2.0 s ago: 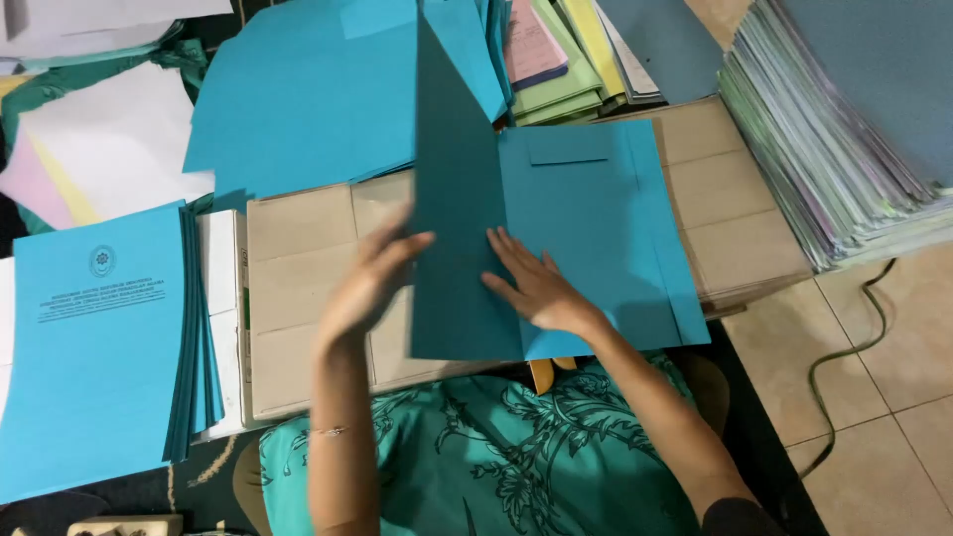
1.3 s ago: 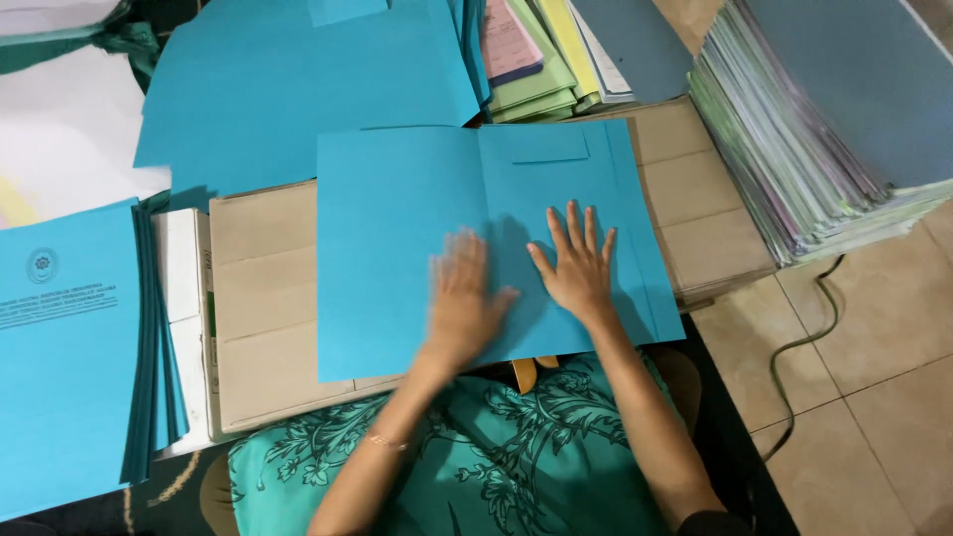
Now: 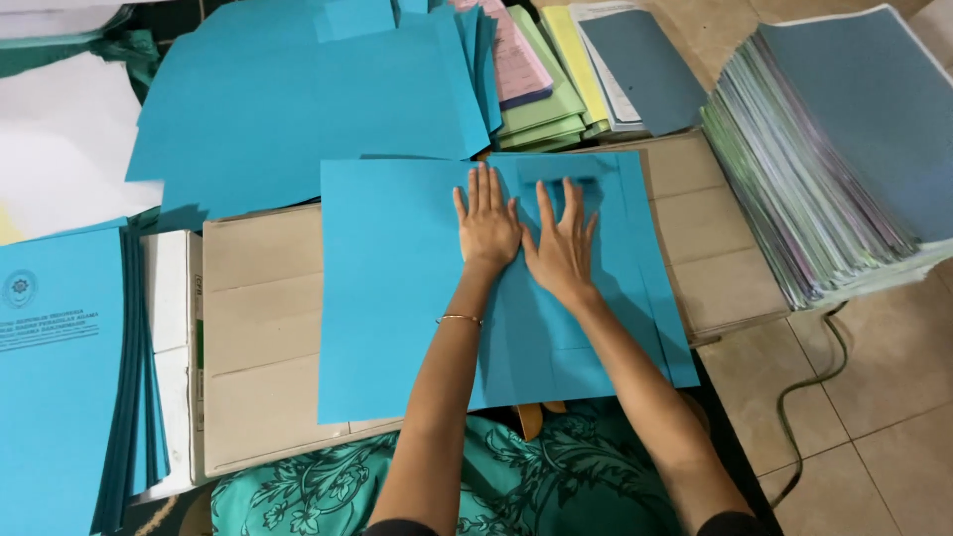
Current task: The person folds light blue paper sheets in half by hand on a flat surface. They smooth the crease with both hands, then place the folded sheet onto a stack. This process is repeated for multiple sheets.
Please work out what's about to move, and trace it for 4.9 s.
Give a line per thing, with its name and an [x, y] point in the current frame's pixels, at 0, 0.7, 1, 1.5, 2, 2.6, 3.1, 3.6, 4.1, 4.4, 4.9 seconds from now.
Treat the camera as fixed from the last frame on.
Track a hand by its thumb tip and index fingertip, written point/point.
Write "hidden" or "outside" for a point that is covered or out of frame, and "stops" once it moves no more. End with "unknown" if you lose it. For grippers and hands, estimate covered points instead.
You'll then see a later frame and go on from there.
left hand: [517, 200]/[493, 170] [514, 201]/[492, 171] [515, 200]/[493, 171] [516, 200]/[493, 170] [515, 200]/[495, 171] [516, 205]/[496, 177] [542, 321]/[520, 281] [545, 368]/[525, 326] [533, 367]/[525, 326] stops
right hand: [523, 226]/[539, 183] [512, 161]/[525, 141] [548, 179]/[571, 150] [607, 185]/[634, 159] [630, 266]/[655, 231] [645, 347]/[657, 304] [642, 351]/[653, 304] [594, 413]/[618, 329] [533, 369]/[523, 329] [531, 327]/[538, 280] [572, 212]/[602, 182]

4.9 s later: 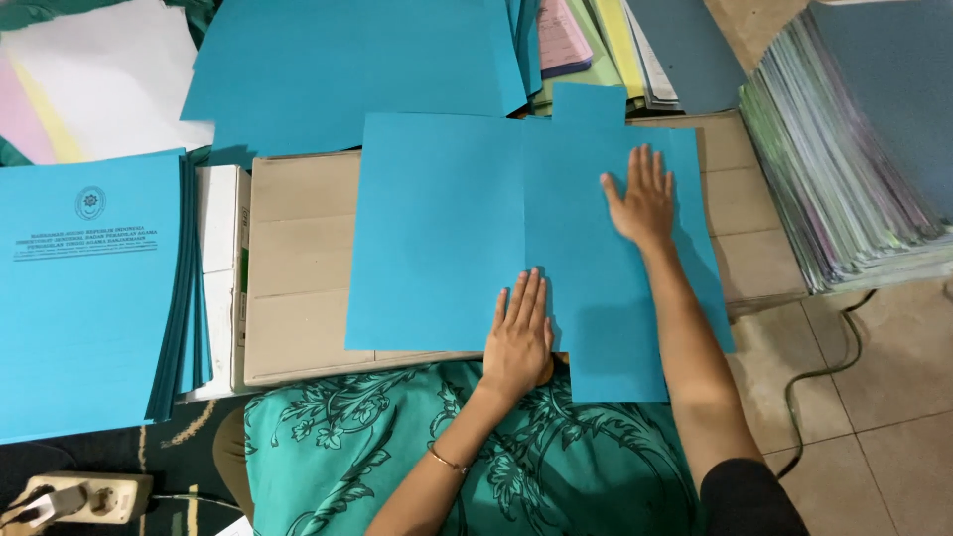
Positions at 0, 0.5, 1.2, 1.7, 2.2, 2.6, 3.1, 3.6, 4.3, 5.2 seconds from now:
light blue paper folder: [532, 235] [532, 239] [531, 239] [533, 233] [527, 236] [529, 231] [536, 167] [393, 79] [378, 62] [378, 62]
left hand: [548, 319]/[545, 279] [560, 257]/[540, 219] [557, 154]/[534, 124] [565, 242]/[544, 205] [557, 326]/[544, 281] [554, 327]/[542, 280] [543, 290]/[530, 243] [474, 202]/[454, 169] [503, 194]/[486, 149] [571, 258]/[530, 220]
right hand: [601, 177]/[633, 151] [625, 150]/[658, 131] [600, 278]/[626, 239] [603, 279]/[634, 245] [674, 274]/[717, 268] [710, 283]/[716, 271] [713, 245]/[726, 226] [576, 106]/[589, 99] [625, 216]/[653, 195] [663, 252]/[701, 254]

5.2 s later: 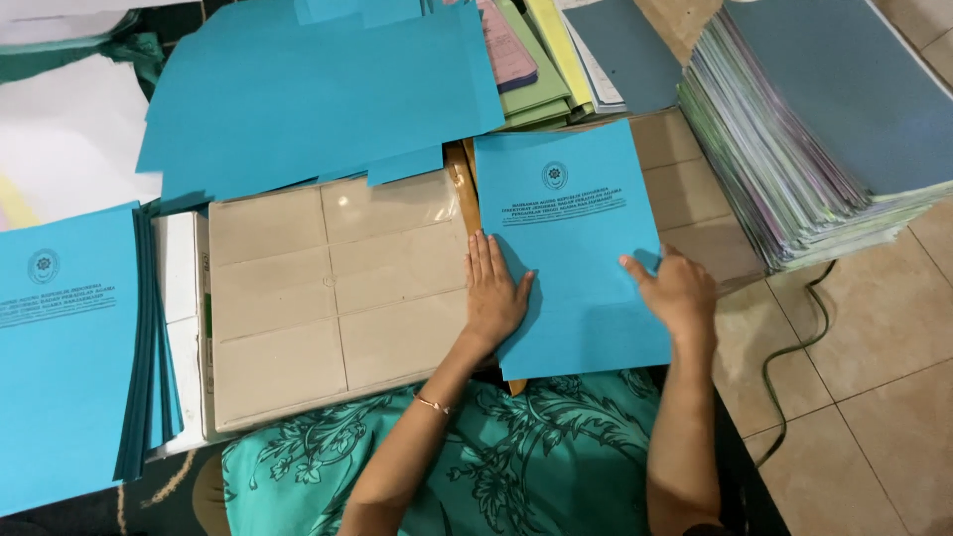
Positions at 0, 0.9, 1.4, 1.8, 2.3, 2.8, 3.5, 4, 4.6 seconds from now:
light blue paper folder: [573, 249] [484, 262] [484, 255] [486, 256] [486, 266] [490, 264] [490, 263] [491, 263] [499, 259]
left hand: [535, 273]/[492, 239] [335, 263]/[312, 215] [415, 301]/[365, 259] [522, 263]/[496, 224] [507, 186]/[488, 157] stops
right hand: [621, 257]/[660, 255] [421, 344]/[418, 288] [517, 255]/[530, 225] [544, 257]/[558, 222] [545, 262]/[561, 228] [529, 232]/[542, 196] [514, 175]/[532, 136] [511, 161]/[527, 131] [589, 158]/[621, 138]

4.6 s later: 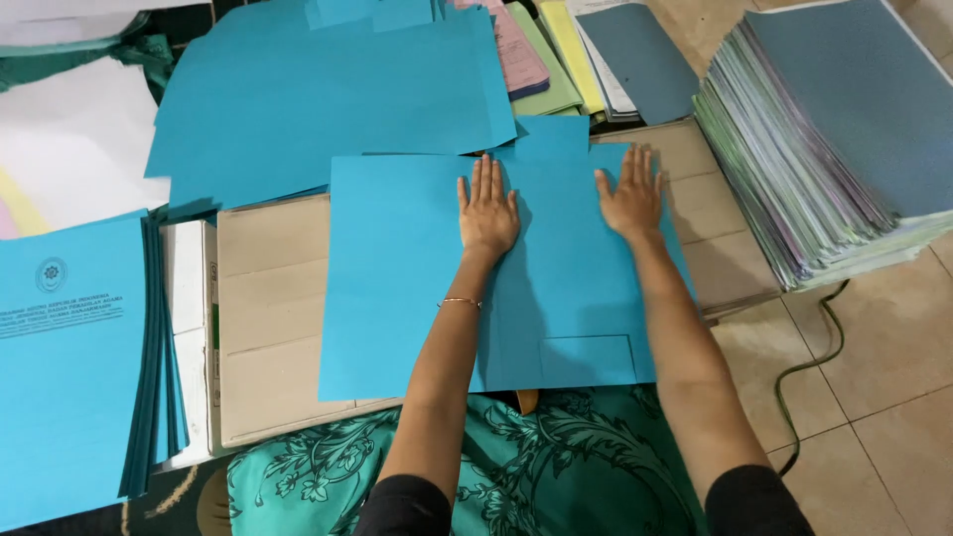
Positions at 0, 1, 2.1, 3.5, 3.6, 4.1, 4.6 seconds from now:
light blue paper folder: [503, 271] [504, 287] [453, 342] [446, 338] [424, 339] [311, 180] [280, 133]
left hand: [514, 192]/[497, 163] [512, 203]/[492, 176] [530, 345]/[511, 307] [523, 348]/[507, 307] [520, 347]/[504, 306] [470, 267]/[458, 233] [423, 182]/[404, 166]
right hand: [597, 171]/[629, 151] [628, 309]/[648, 272] [538, 389]/[554, 323] [715, 321]/[724, 307] [726, 315]/[731, 299] [582, 167]/[596, 160] [516, 127]/[532, 117]

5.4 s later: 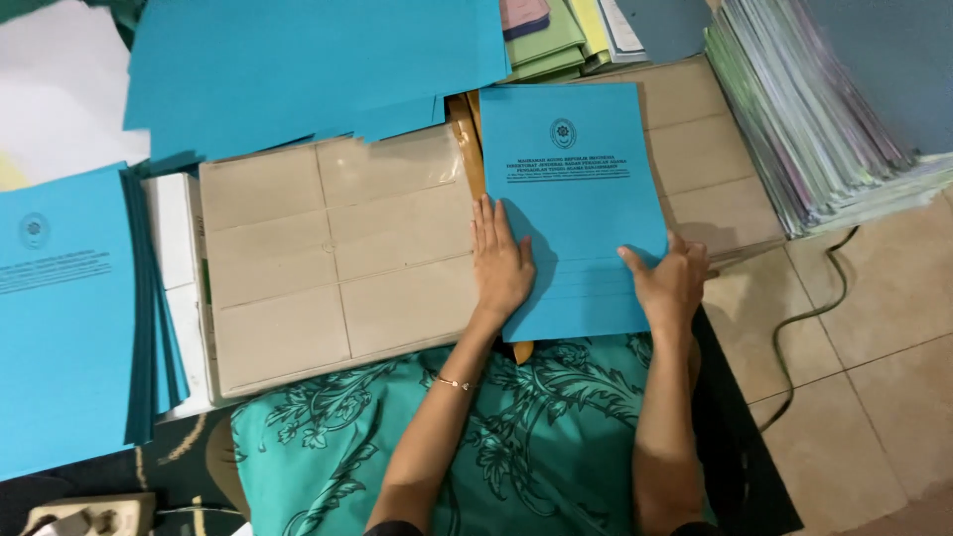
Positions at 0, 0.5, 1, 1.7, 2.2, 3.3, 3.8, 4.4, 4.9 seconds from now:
light blue paper folder: [578, 208] [573, 219] [577, 219] [575, 232] [498, 234] [490, 231] stops
left hand: [528, 238]/[499, 203] [530, 250]/[503, 214] [531, 250]/[504, 214] [542, 251]/[505, 200] [323, 261]/[292, 189] [526, 185]/[500, 149] [526, 160]/[500, 125] stops
right hand: [621, 250]/[669, 236] [646, 255]/[682, 243] [657, 261]/[686, 255] [697, 250]/[668, 181] [447, 291]/[444, 235] [539, 226]/[549, 190] [534, 214]/[539, 173] [534, 155]/[541, 115] [522, 117]/[530, 84]

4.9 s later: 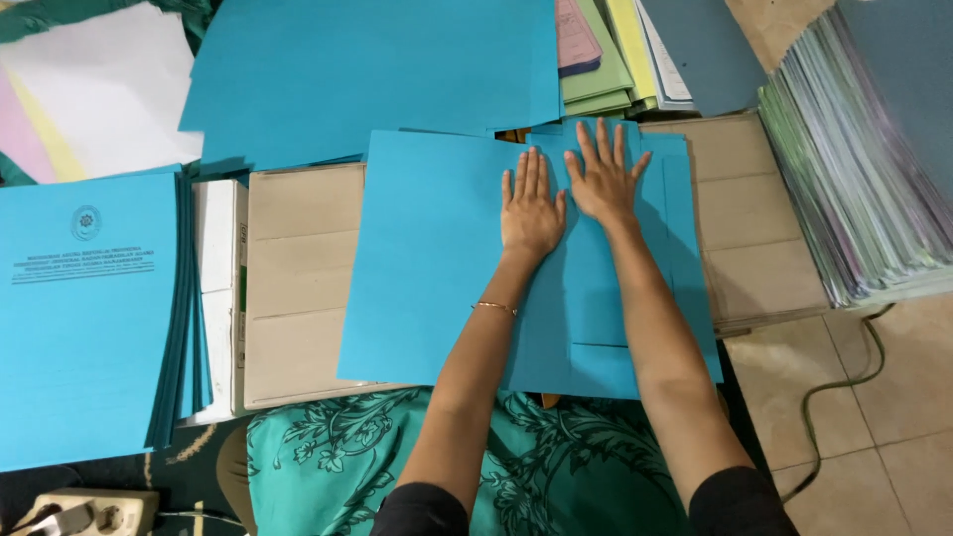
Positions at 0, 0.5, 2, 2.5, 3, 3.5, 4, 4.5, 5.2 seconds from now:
light blue paper folder: [521, 264] [521, 262] [528, 265] [533, 263] [539, 266] [547, 268] [544, 265] [533, 265] [554, 266]
left hand: [565, 192]/[542, 157] [564, 189]/[541, 154] [562, 190]/[542, 157] [566, 323]/[547, 279] [563, 346]/[545, 302] [561, 348]/[545, 306] stops
right hand: [567, 154]/[578, 123] [625, 165]/[663, 145] [665, 310]/[689, 272] [661, 301]/[690, 269] [660, 375]/[653, 293] [559, 359]/[581, 316] [629, 336]/[660, 301] [685, 295]/[714, 271] [785, 352]/[794, 346]

